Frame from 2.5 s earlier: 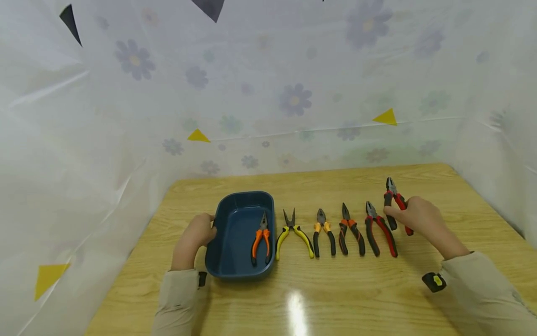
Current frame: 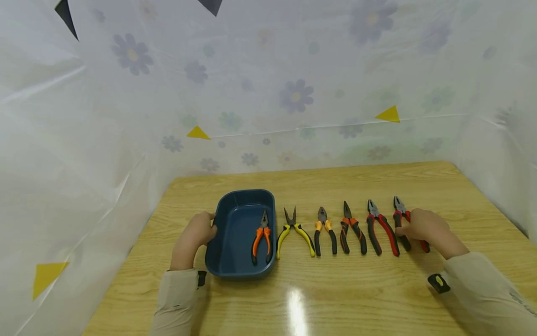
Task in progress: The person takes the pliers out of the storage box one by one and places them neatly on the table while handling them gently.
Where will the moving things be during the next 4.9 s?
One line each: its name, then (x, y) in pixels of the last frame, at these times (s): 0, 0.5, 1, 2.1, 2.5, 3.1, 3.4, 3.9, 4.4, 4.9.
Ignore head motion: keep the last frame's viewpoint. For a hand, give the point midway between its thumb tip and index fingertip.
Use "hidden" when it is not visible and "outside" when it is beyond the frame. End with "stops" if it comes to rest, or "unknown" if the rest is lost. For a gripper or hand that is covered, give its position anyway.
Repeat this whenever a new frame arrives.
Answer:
right hand: (406, 235) (406, 238) (408, 241) (340, 199) (320, 197) (291, 206) (276, 209) (261, 224) (254, 230) (255, 241)

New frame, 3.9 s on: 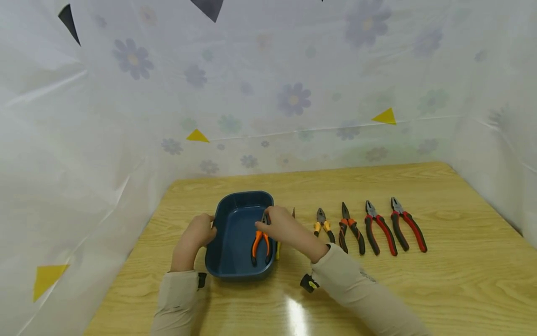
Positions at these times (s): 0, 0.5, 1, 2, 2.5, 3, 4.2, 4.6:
orange and black needle-nose pliers: (263, 233) (263, 233) (263, 232) (260, 233) (258, 232) (257, 232) (252, 233) (243, 239)
right hand: (260, 225) (253, 231) (254, 242) (252, 246) (252, 245) (251, 246) (248, 251) (241, 251)

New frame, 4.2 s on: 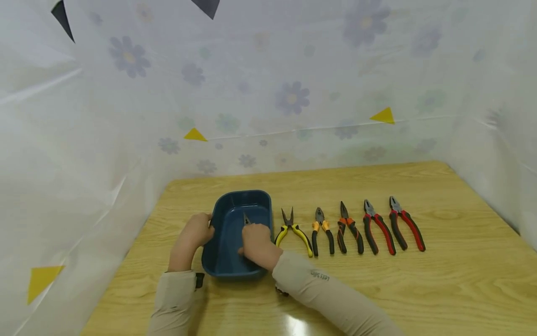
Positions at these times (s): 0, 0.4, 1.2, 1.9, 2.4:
orange and black needle-nose pliers: (251, 232) (242, 238) (242, 227) (257, 216) (279, 215)
right hand: (246, 251) (239, 251) (246, 245) (261, 235) (283, 232)

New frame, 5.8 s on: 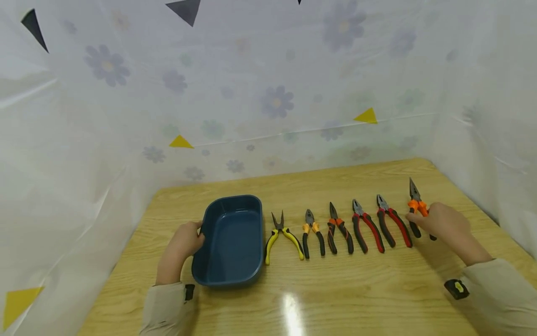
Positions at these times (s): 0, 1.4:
orange and black needle-nose pliers: (418, 205) (417, 216)

